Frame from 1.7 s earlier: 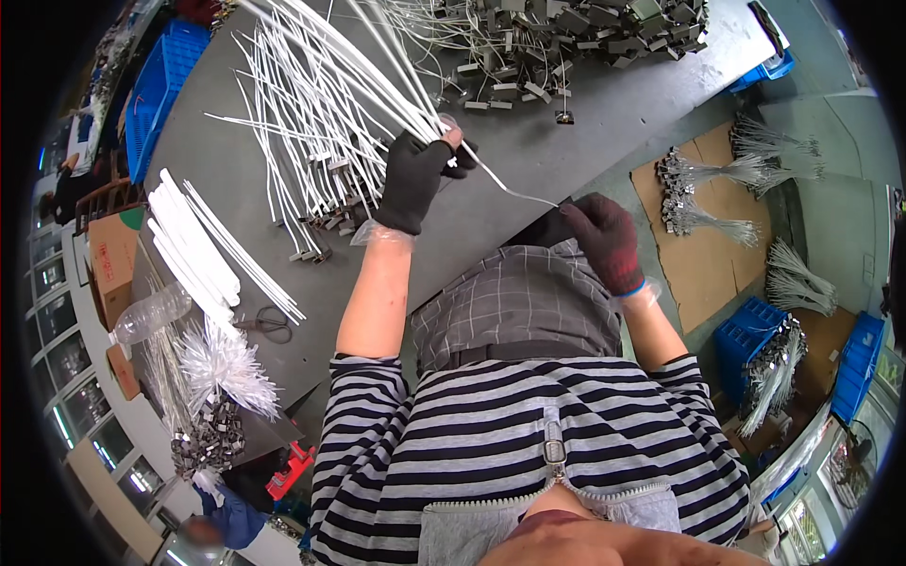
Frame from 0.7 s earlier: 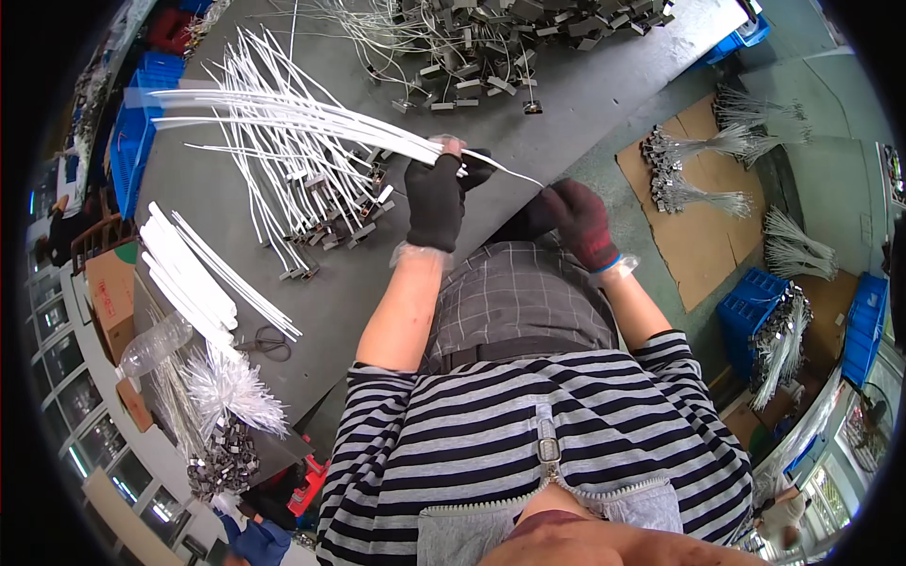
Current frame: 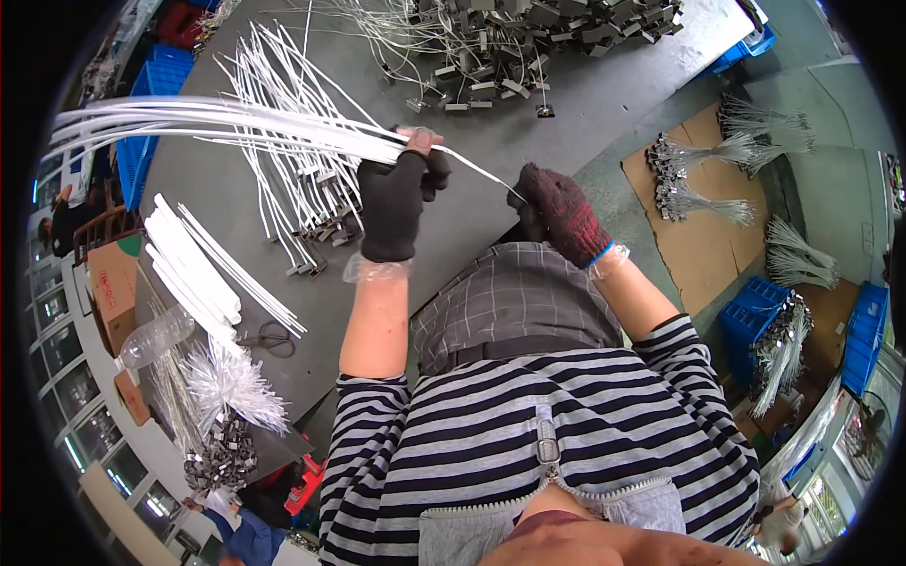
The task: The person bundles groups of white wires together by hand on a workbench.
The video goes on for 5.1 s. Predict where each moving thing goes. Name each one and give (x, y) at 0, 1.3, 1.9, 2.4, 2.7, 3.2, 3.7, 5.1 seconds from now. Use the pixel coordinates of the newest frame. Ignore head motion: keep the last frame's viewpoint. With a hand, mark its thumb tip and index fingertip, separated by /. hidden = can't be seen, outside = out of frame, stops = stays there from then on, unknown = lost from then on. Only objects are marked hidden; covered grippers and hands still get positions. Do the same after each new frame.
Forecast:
bundle of white sleeves: (262, 122) (223, 133) (359, 102) (245, 144) (308, 92) (309, 92) (270, 108) (321, 98)
thin wire with metal tab: (446, 150) (340, 108) hidden hidden hidden hidden hidden hidden
thin wire with metal tab: hidden (391, 79) (547, 180) (526, 190) (529, 181) (503, 171) (460, 162) hidden
left hand: (429, 134)/(441, 146) (321, 150)/(334, 148) (474, 120)/(483, 124) (401, 116)/(416, 115) (473, 146)/(475, 150) (485, 157)/(482, 165) (415, 129)/(430, 145) (441, 141)/(450, 137)
right hand: (520, 185)/(506, 193) (467, 116)/(465, 106) (613, 260)/(618, 276) (639, 290)/(642, 303) (606, 233)/(609, 247) (541, 193)/(539, 208) (531, 208)/(518, 199) (485, 114)/(484, 106)

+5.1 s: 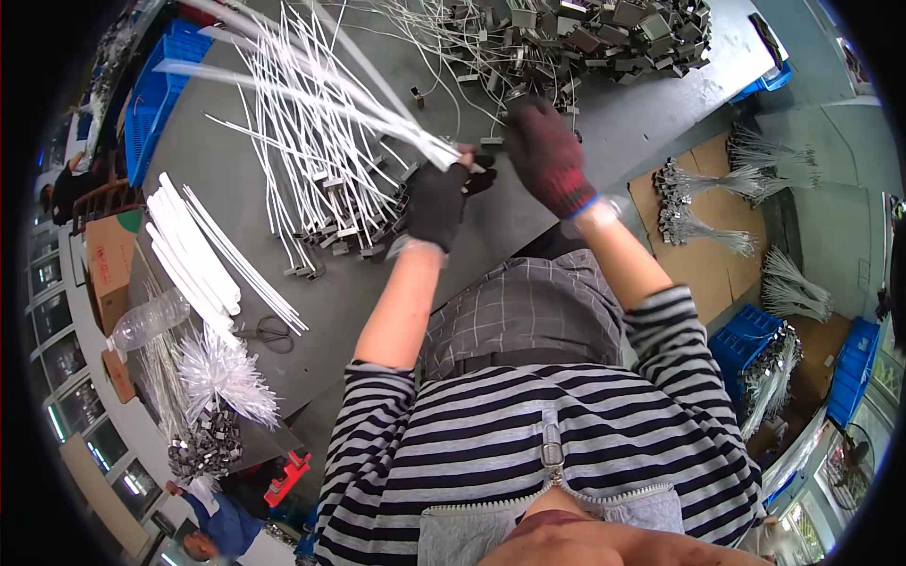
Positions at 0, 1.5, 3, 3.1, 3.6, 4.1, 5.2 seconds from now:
bundle of white sleeves: (347, 96) (241, 111) (377, 94) (378, 103) (293, 99) (259, 163) (448, 87)
thin wire with metal tab: (474, 82) (513, 201) (492, 172) (468, 151) (377, 106) stops
thin wire with metal tab: hidden hidden hidden hidden hidden (452, 87) (554, 194)
left hand: (464, 155)/(472, 151) (361, 113)/(380, 115) (499, 162)/(501, 179) (512, 180)/(513, 194) (373, 161)/(379, 173) (374, 158)/(382, 156) (538, 179)/(542, 188)
right hand: (512, 133)/(512, 124) (632, 298)/(636, 307) (551, 216)/(535, 209) (553, 203)/(536, 197) (472, 166)/(487, 135) (516, 163)/(514, 153) (586, 227)/(591, 235)

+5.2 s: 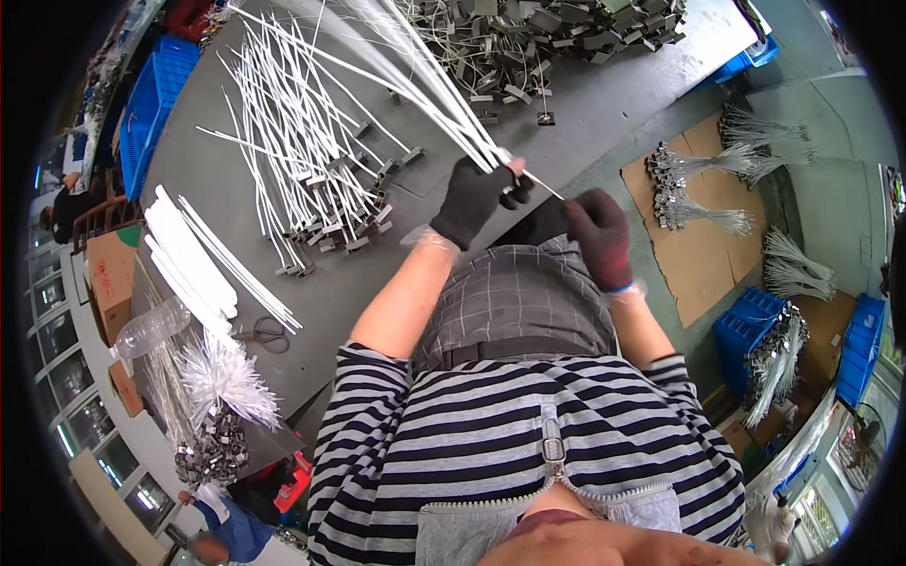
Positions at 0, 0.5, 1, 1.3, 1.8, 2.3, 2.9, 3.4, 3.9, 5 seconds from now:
bundle of white sleeves: (418, 78) (337, 84) (248, 141) (430, 105) (264, 120) (415, 77) (401, 86) (186, 168) (447, 87) (435, 71)
thin wire with metal tab: (527, 173) (413, 120) (352, 95) (352, 95) hidden hidden hidden hidden hidden hidden
thin wire with metal tab: hidden hidden (555, 75) (571, 174) (515, 193) (533, 178) (442, 128) (354, 98) stops
thin wire with metal tab: hidden hidden hidden hidden hidden hidden hidden (497, 67) (576, 184) (514, 140)
left hand: (513, 161)/(519, 170) (480, 162)/(479, 181) (363, 138)/(380, 143) (558, 140)/(563, 144) (417, 112)/(435, 122) (518, 159)/(520, 169) (498, 167)/(506, 181) (291, 168)/(301, 160) (546, 136)/(554, 142) (492, 139)/(497, 153)
right hand: (567, 207)/(573, 215) (496, 156)/(492, 148) (554, 126)/(553, 109) (602, 250)/(594, 274) (619, 302)/(620, 322) (566, 220)/(566, 237) (533, 146)/(491, 166) (515, 117)/(526, 93) (616, 300)/(625, 311) (579, 211)/(569, 206)

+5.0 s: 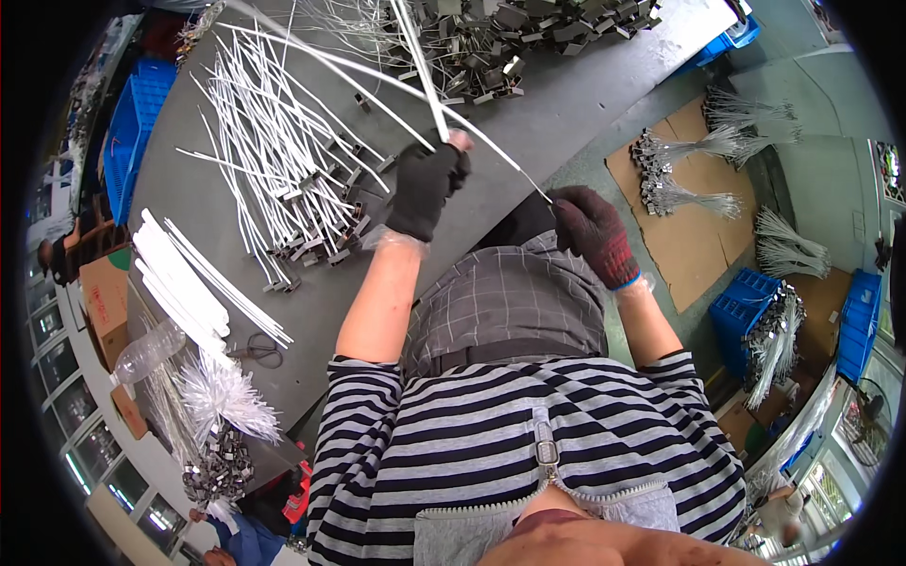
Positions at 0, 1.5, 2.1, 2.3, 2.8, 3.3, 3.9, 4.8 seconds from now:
bundle of white sleeves: (403, 78) (249, 104) (375, 88) (425, 82) (217, 120) (403, 66) (302, 92) (252, 97)
thin wire with metal tab: (488, 141) (324, 114) (324, 114) (324, 114) hidden hidden hidden hidden
thin wire with metal tab: hidden (444, 43) (504, 143) (559, 206) (508, 191) (480, 154) (326, 121) hidden
left hand: (465, 143)/(472, 156) (303, 146)/(317, 151) (476, 119)/(489, 126) (526, 157)/(535, 164) (367, 110)/(393, 108) (469, 133)/(475, 142) (325, 169)/(339, 183) (414, 105)/(429, 102)
right hand: (559, 210)/(549, 205) (484, 83)/(489, 73) (558, 211)/(559, 225) (614, 279)/(615, 295) (615, 281)/(623, 298) (547, 194)/(543, 206) (435, 126)/(440, 96) (623, 294)/(624, 312)

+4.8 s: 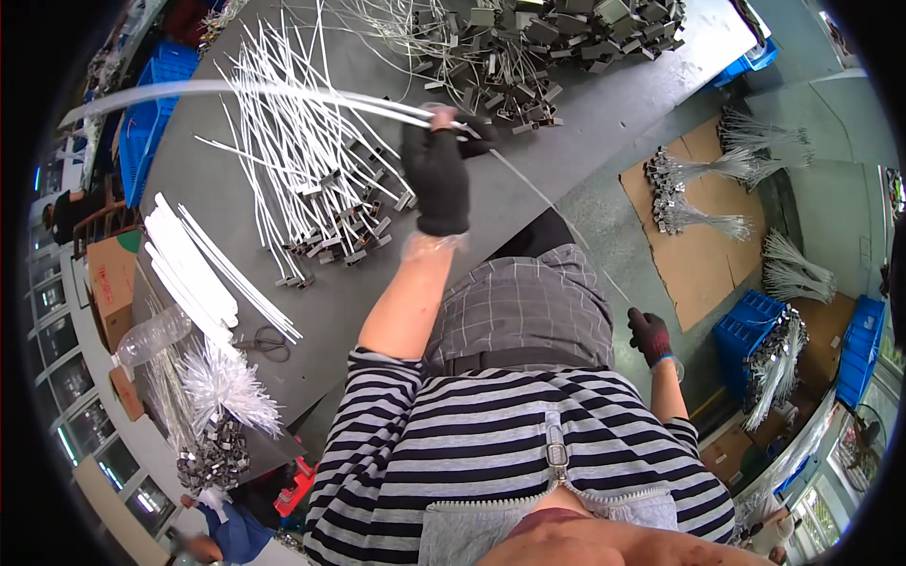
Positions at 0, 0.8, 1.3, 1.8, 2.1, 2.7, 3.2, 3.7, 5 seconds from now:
bundle of white sleeves: (283, 91) (446, 88) (472, 81) (187, 185) (376, 94) (198, 145) (401, 95) (350, 145) hidden
thin wire with metal tab: (552, 207) (537, 196) (408, 124) (352, 119) (352, 119) hidden hidden hidden hidden
thin wire with metal tab: hidden hidden hidden (438, 47) (471, 132) (493, 194) (505, 183) (376, 143) (350, 110)
left hand: (445, 114)/(459, 112) (526, 190)/(525, 196) (485, 180)/(493, 188) (280, 190)/(299, 188) (466, 140)/(479, 144) (348, 133)/(361, 129) (495, 177)/(497, 174) (450, 209)/(450, 194) (269, 292)/(258, 299)
right hand: (631, 311)/(630, 328) (589, 230)/(589, 247) (504, 171)/(486, 187) (462, 100)/(475, 89) (546, 214)/(542, 220) (630, 287)/(634, 300) (552, 220)/(560, 239) (434, 200)/(428, 192) (401, 51)/(402, 19)

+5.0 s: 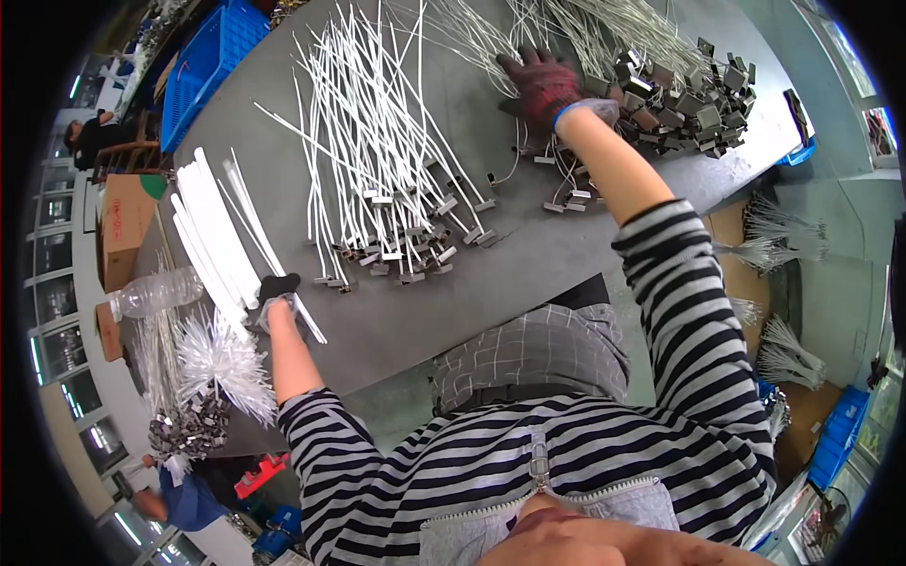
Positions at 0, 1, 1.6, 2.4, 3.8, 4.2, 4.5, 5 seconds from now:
small bundle of white sleeves: (269, 252) (254, 253) (162, 271) (463, 128) (542, 131) (506, 137) (304, 137) (479, 138)
thin wire with metal tab: hidden (519, 105) (538, 142) (602, 270) (583, 246) (511, 188) (448, 139) (448, 139)
thin wire with metal tab: hidden hidden hidden hidden hidden hidden (558, 134) (577, 183)
left hand: (295, 280)/(280, 284) (288, 271)/(284, 273) (284, 258)/(282, 261) (548, 182)/(558, 188) (571, 227)/(571, 232) (537, 221)/(538, 234) (376, 188)/(391, 205) (571, 228)/(577, 233)
right hand: (503, 86)/(513, 55) (535, 196)/(533, 180) (568, 235)/(567, 222) (644, 349)/(646, 364) (610, 282)/(601, 285) (562, 244)/(551, 232) (564, 195)/(575, 176) (603, 277)/(597, 271)

